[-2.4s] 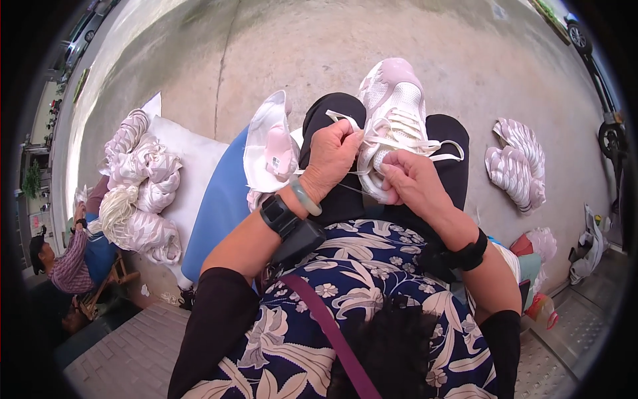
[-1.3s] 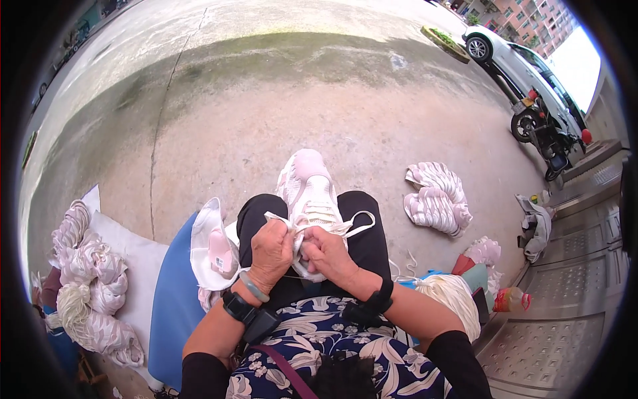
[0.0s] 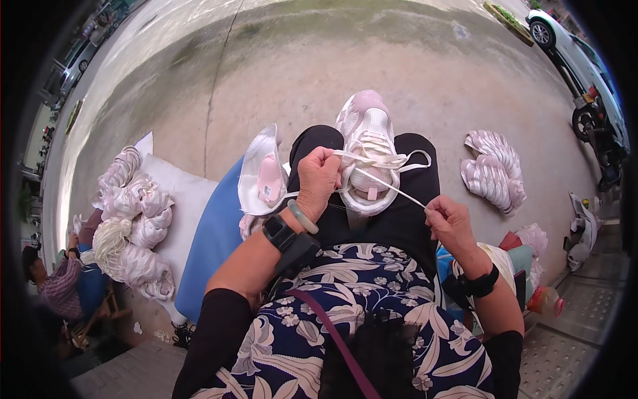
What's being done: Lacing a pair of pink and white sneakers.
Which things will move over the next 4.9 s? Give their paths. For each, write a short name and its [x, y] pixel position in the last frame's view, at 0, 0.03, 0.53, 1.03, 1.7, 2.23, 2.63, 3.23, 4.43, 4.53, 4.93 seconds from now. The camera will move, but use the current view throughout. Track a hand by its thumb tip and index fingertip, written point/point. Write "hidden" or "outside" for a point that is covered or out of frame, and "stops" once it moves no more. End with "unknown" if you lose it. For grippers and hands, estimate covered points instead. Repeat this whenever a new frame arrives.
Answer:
pink and white sneaker upper: [366, 150] [367, 150] [370, 143] [370, 142] [369, 148] [369, 147] [368, 148] [366, 149] [365, 147] [366, 147] [374, 112]
white shoelace: [374, 160] [375, 160] [375, 155] [371, 152] [368, 159] [372, 153] [373, 156] [376, 153] [373, 146] [373, 146] hidden
pink and white sneaker upper: [263, 174] [263, 174] [263, 174] [263, 174] [263, 174] [263, 174] [262, 176] [255, 160] [295, 148] [306, 152] [369, 172]
left hand: [337, 154]/[338, 157] [339, 157]/[339, 160] [376, 181]/[384, 176] [375, 174]/[375, 178] [305, 200]/[305, 206] [239, 174]/[241, 176] [246, 189]/[241, 197] [237, 185]/[237, 182] [290, 196]/[278, 172] [305, 203]/[294, 176] [364, 220]/[362, 204]
right hand: [426, 210]/[427, 216] [428, 210]/[429, 216] [404, 173]/[405, 166] [390, 186]/[397, 163] [397, 168]/[398, 164] [416, 157]/[417, 149] [419, 163]/[412, 164] [396, 178]/[401, 155] [394, 169]/[394, 156] [394, 170]/[395, 157] [393, 171]/[395, 166]

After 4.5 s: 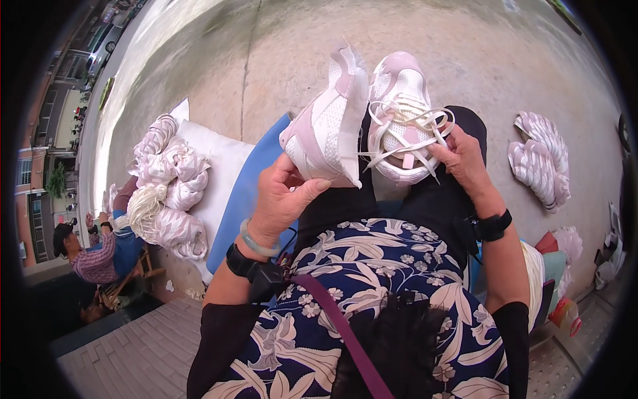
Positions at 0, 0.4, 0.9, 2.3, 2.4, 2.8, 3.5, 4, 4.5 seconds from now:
pink and white sneaker upper: [402, 118] [412, 79] [410, 75] hidden hidden hidden hidden hidden hidden
pink and white sneaker upper: [327, 124] [397, 148] [399, 137] [399, 138] [401, 140] [393, 139] [404, 136] [401, 131] [401, 131]
white shoelace: hidden hidden hidden hidden hidden [521, 246] [521, 230] [457, 125] [442, 142]
left hand: [324, 181]/[315, 149] [390, 202]/[389, 185] [399, 197]/[416, 191] [380, 148]/[385, 127] [377, 150]/[382, 128] [368, 153]/[372, 127] [381, 163]/[388, 132] [475, 176]/[477, 98] [368, 147]/[369, 152]
right hand: [432, 147]/[434, 132] [431, 148]/[434, 142] [429, 171]/[440, 148] [525, 230]/[525, 229] [532, 243]/[531, 242] [520, 246]/[519, 246] [522, 231]/[522, 229] [472, 148]/[476, 139] [547, 145]/[546, 145]

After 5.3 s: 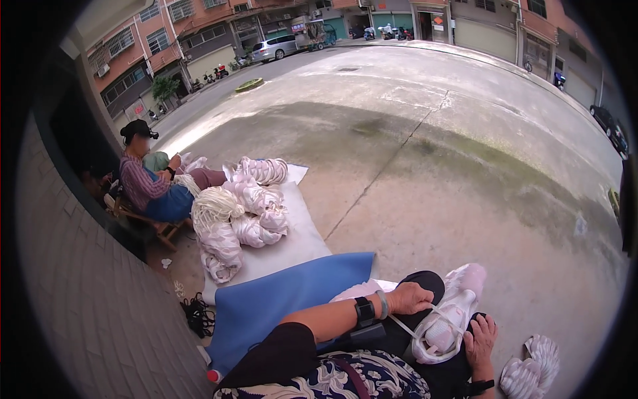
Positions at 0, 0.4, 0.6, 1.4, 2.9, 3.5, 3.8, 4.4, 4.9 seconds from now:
white shoelace: [439, 312] [438, 309] [433, 304] [430, 304] [444, 318] [447, 317] [450, 315] [453, 312] [454, 312]
left hand: [430, 307]/[425, 304] [424, 305]/[425, 307] [414, 300]/[415, 299] [407, 287]/[409, 285] [434, 313]/[426, 306] [434, 312]/[428, 307] [437, 311]/[430, 306] [442, 307]/[433, 305] [442, 309]/[433, 305]
right hand: [465, 334]/[474, 324] [471, 331]/[475, 324] [471, 329]/[474, 322] [483, 329]/[490, 317] [461, 343]/[473, 319] [462, 340]/[471, 321] [465, 336]/[473, 318] unknown

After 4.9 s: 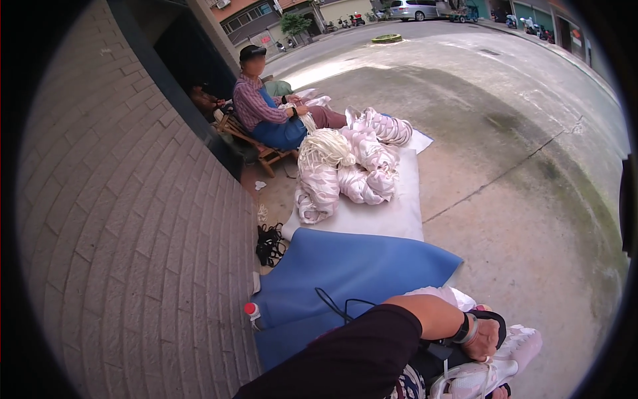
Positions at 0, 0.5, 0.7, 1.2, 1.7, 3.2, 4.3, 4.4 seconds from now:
white shoelace: [489, 369] [491, 370] [491, 369] [490, 369] [490, 369] outside [483, 392] [483, 392]
left hand: [484, 359]/[480, 349] [484, 359]/[480, 350] [484, 359]/[480, 350] [484, 359]/[480, 350] [485, 358]/[480, 350] [490, 387]/[488, 384] [479, 388]/[479, 384] [478, 389]/[479, 384]

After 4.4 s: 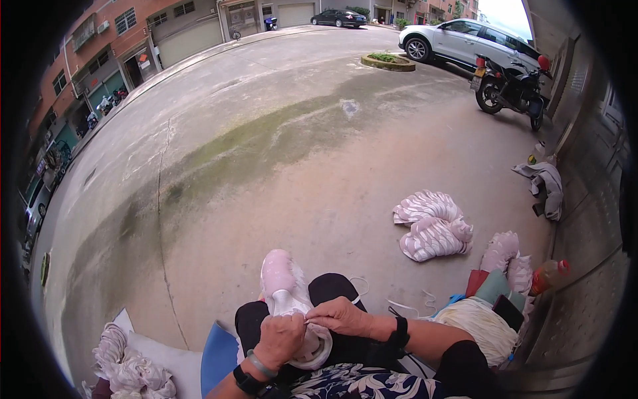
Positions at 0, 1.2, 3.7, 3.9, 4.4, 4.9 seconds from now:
white shoelace: [305, 319] [274, 311] [265, 315] [268, 312] [276, 307] [276, 307]
left hand: [303, 323]/[296, 325] [292, 311]/[286, 307] [264, 304]/[262, 306] [185, 322]/[186, 326] [304, 355]/[279, 319] [307, 339]/[277, 304]
right hand: [312, 321]/[308, 317] [306, 305]/[308, 303] [305, 313]/[311, 302] [316, 339]/[316, 303] [323, 332]/[318, 313] [318, 309]/[315, 298]

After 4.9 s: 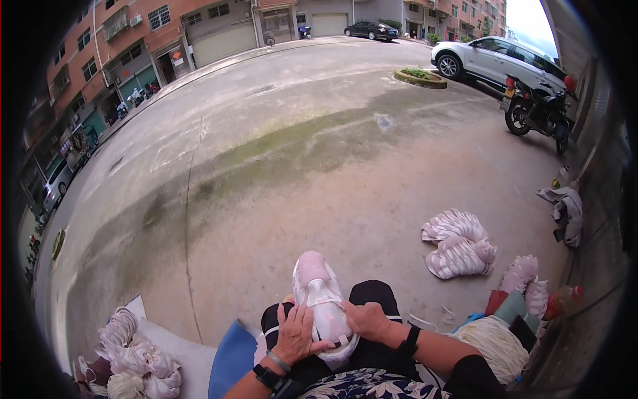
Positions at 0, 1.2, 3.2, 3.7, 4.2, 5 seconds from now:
white shoelace: [324, 301] [333, 300] [324, 309] [316, 301] [328, 292] [327, 287]
left hand: [335, 346]/[308, 311] [295, 305]/[292, 305] unknown
right hand: [347, 318]/[346, 308] [344, 327]/[340, 308] [521, 169]/[519, 170] [383, 295]/[385, 302] [344, 294]/[345, 298] [340, 294]/[340, 296]

